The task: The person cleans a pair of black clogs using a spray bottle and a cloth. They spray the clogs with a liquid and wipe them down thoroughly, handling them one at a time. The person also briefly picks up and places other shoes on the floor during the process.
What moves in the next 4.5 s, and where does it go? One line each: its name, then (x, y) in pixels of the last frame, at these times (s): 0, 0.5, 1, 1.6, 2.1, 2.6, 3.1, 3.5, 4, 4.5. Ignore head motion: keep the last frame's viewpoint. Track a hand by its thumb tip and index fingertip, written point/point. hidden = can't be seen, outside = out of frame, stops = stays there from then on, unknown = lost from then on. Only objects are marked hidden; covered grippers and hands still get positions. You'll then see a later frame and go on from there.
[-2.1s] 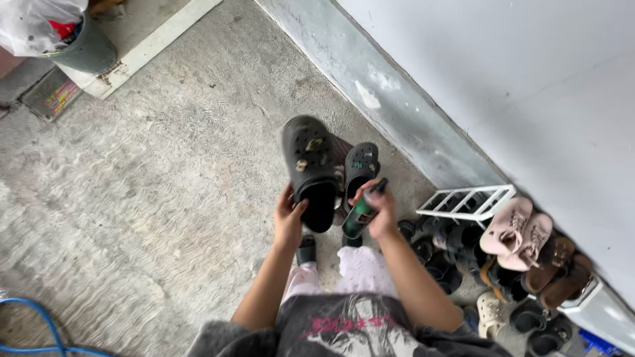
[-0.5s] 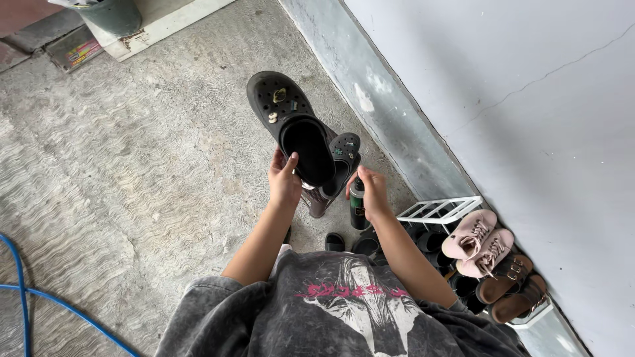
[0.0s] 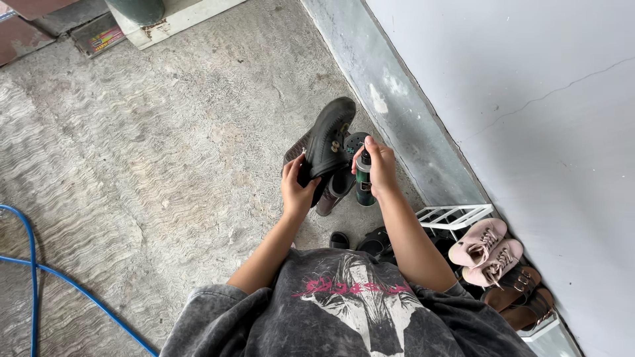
black clog with charms: (326, 147) (325, 152) (306, 130) (272, 141) (286, 161) (283, 166) (299, 168) (319, 169) (337, 155) (338, 165)
green spray bottle: (364, 178) (369, 181) (351, 203) (342, 175) (338, 146) (335, 135) stops
off-white cloth: (321, 176) (321, 176) (321, 176) (321, 176) (321, 176) (323, 159) (327, 155) (338, 176) (335, 161) (324, 174)
left hand: (319, 180)/(304, 154) (312, 177)/(302, 157) (305, 149)/(302, 142) (271, 165)/(265, 156) (273, 171)/(274, 169) (275, 178)/(266, 170) (280, 182)/(280, 165) (292, 197)/(292, 166) (307, 180)/(310, 154) (307, 185)/(314, 162)
right hand: (369, 139)/(359, 160) (379, 140)/(367, 158) (356, 169)/(347, 184) (333, 180)/(346, 174) (332, 161)/(342, 151) (317, 188)/(330, 167) (324, 179)/(337, 164) (331, 180)/(350, 171) (325, 170)/(331, 163) (321, 185)/(324, 178)

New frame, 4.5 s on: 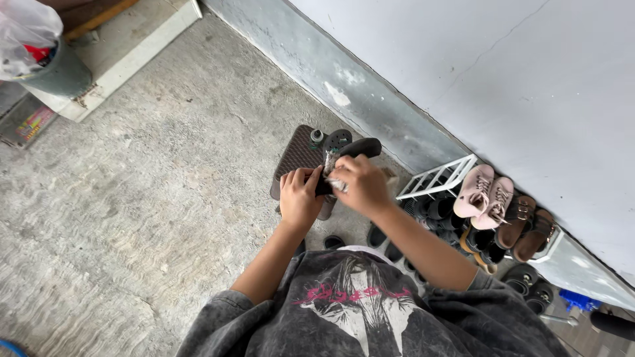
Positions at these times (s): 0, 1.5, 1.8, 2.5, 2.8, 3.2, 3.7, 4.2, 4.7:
black clog with charms: (345, 161) (330, 186) (324, 186) (314, 183) (332, 185) (315, 196) (316, 189) (292, 173) (288, 177)
off-white cloth: (337, 174) (347, 160) (357, 171) (362, 150) (343, 132) (335, 142) (346, 156) (332, 177) (323, 188)
left hand: (320, 191)/(320, 166) (316, 197)/(311, 181) (306, 201)/(301, 183) (300, 204)/(292, 189) (323, 208)/(321, 188) (300, 213)/(292, 196) (300, 211)/(294, 192) (281, 197)/(283, 195) (277, 198)/(281, 195)
right hand: (333, 187)/(334, 178) (342, 171)/(343, 160) (355, 176)/(351, 169) (361, 159)/(358, 152) (337, 141)/(332, 130) (331, 130)/(334, 124) (342, 133)/(344, 134) (330, 158)/(330, 154) (318, 182)/(319, 174)

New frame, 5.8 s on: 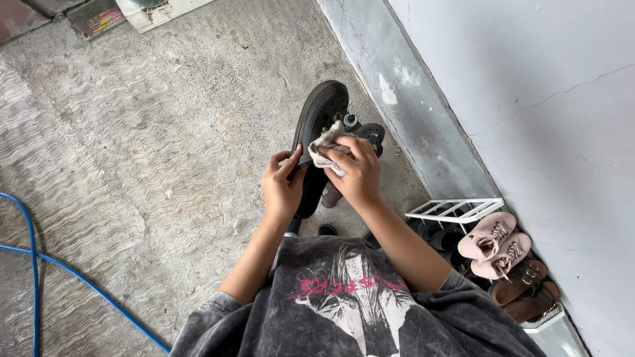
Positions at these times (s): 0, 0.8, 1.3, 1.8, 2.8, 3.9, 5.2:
black clog with charms: (314, 141) (314, 143) (320, 152) (328, 164) (326, 153) (332, 150) (335, 155)
off-white cloth: (325, 150) (341, 174) (362, 159) (352, 155) (354, 169) (350, 165) (369, 175)
left hand: (302, 168)/(300, 146) (301, 167)/(293, 149) (303, 170)/(300, 150) (310, 181)/(312, 159) (313, 184)/(321, 165) (307, 186)/(306, 158) (314, 185)/(311, 152)
right hand: (325, 164)/(326, 151) (336, 166)/(341, 154) (356, 152)/(361, 143) (352, 162)/(350, 157) (348, 150)/(348, 147) (328, 182)/(324, 177) (324, 174)/(323, 172)

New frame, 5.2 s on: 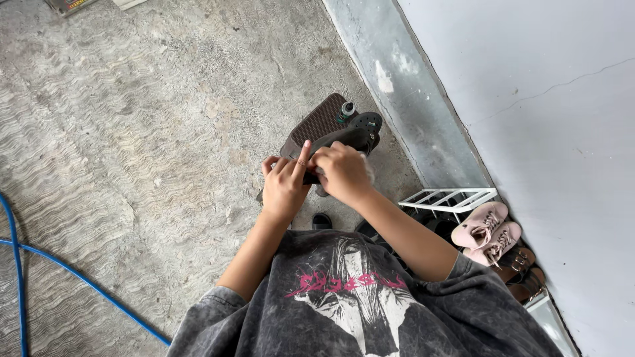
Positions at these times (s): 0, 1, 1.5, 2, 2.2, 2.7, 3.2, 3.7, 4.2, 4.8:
black clog with charms: (330, 145) (326, 155) (324, 148) (307, 164) (300, 161) (298, 155) (294, 162) (284, 152) (285, 143) (284, 146)
off-white cloth: (365, 166) (364, 158) (361, 150) (345, 141) (315, 150) (333, 149) (319, 171) (308, 174) (301, 153) (307, 149)
left hand: (309, 175)/(307, 141) (306, 181)/(299, 143) (303, 175)/(292, 142) (283, 181)/(281, 165) (277, 177)/(275, 162) (275, 172)/(270, 161) (274, 178)/(268, 163) (267, 171)/(260, 157) (268, 173)/(266, 152) (262, 166)/(263, 162)
right hand: (319, 164)/(318, 162) (321, 170)/(317, 168) (314, 165)/(314, 164) (340, 124)/(342, 116) (311, 158)/(314, 146) (329, 143)/(330, 133) (314, 175)/(311, 162) (307, 180)/(302, 170) (299, 167)/(293, 157) (306, 153)/(302, 140)

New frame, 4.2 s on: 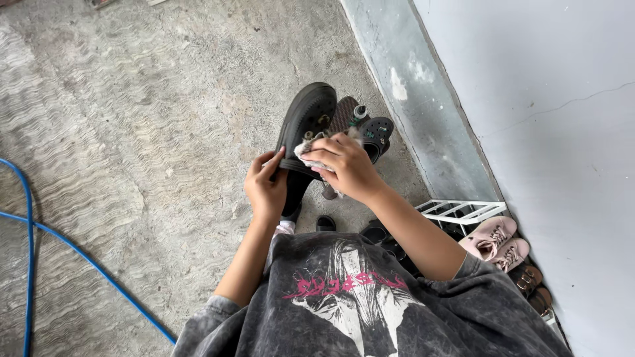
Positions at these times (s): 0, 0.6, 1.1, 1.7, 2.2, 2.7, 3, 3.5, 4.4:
black clog with charms: (301, 141) (299, 144) (311, 154) (309, 152) (302, 156) (311, 163) (316, 174) (311, 171) (306, 161)
off-white cloth: (316, 152) (323, 148) (342, 153) (343, 165) (329, 160) (319, 136) (329, 151) (338, 157) (325, 134)
left hand: (281, 169)/(281, 149) (276, 162)/(277, 158) (289, 170)/(294, 166) (290, 167)/(293, 172) (279, 175)/(278, 154) (292, 177)/(292, 157) (297, 186)/(296, 168) (291, 182)/(291, 165) (292, 181)/(301, 163)
right hand: (313, 165)/(308, 155) (320, 151)/(318, 138) (335, 147)/(342, 140) (341, 146)/(343, 142) (326, 151)/(324, 141) (316, 143)/(317, 130) (328, 158)/(325, 146) (333, 168)/(330, 153) (314, 149)/(320, 134)

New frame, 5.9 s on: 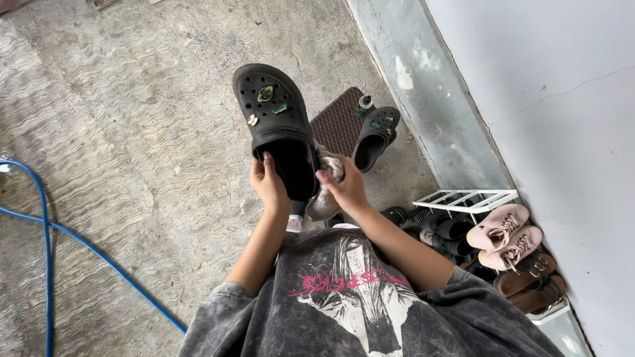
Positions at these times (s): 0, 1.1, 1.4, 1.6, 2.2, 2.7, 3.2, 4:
black clog with charms: (277, 130) (332, 172) (333, 166) (324, 168) (326, 166) (325, 162) (328, 161) (324, 157)
off-white cloth: (326, 180) (394, 144) (380, 142) (339, 158) (348, 145) (358, 134) (370, 130) (379, 118)
left hand: (266, 153)/(272, 148) (320, 190)/(309, 153) (322, 188)/(304, 162) (321, 181)/(309, 161) (319, 184)/(306, 165) (309, 183)/(294, 166) (311, 184)/(296, 166) (304, 182)/(286, 166)
right hand: (319, 176)/(329, 161) (368, 163)/(366, 161) (365, 147)/(373, 137) (328, 171)/(334, 163) (338, 149)/(345, 145) (355, 138)/(362, 135) (360, 127)/(365, 125) (369, 120)/(377, 121)

